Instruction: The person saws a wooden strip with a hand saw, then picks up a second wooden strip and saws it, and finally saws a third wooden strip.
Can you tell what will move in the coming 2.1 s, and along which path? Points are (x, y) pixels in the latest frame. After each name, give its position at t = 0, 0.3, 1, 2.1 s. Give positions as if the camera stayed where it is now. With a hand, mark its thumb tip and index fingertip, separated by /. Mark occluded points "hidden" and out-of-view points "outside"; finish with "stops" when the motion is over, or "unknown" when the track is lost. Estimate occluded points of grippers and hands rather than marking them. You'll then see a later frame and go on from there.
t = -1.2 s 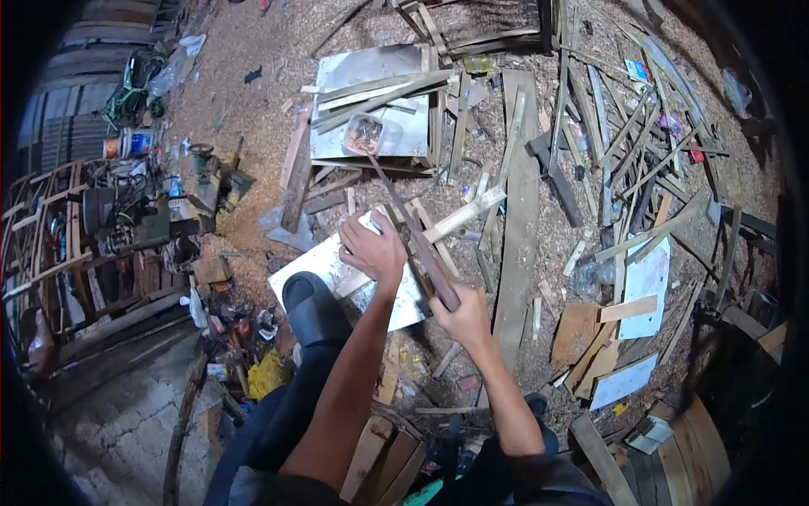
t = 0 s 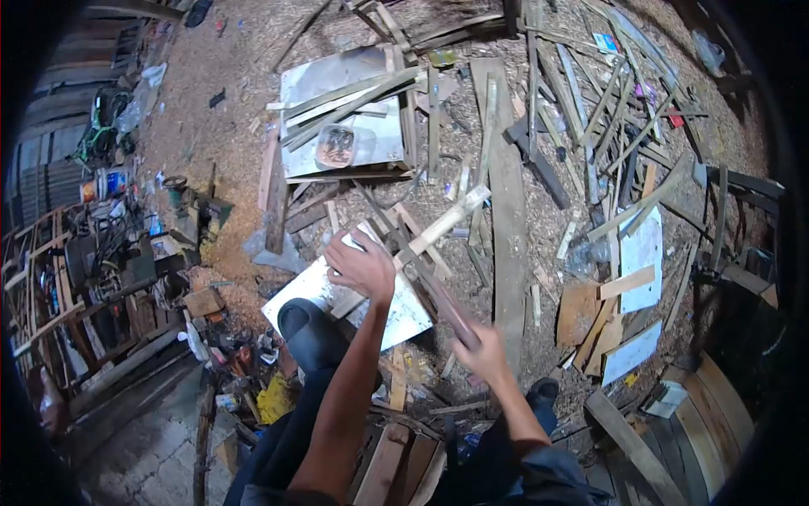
hand saw with wooden handle: (422, 272) (404, 245) (401, 243) (434, 286)
right hand: (453, 342)/(456, 331) (433, 310)/(438, 300) (432, 320)/(437, 308) (455, 349)/(462, 334)

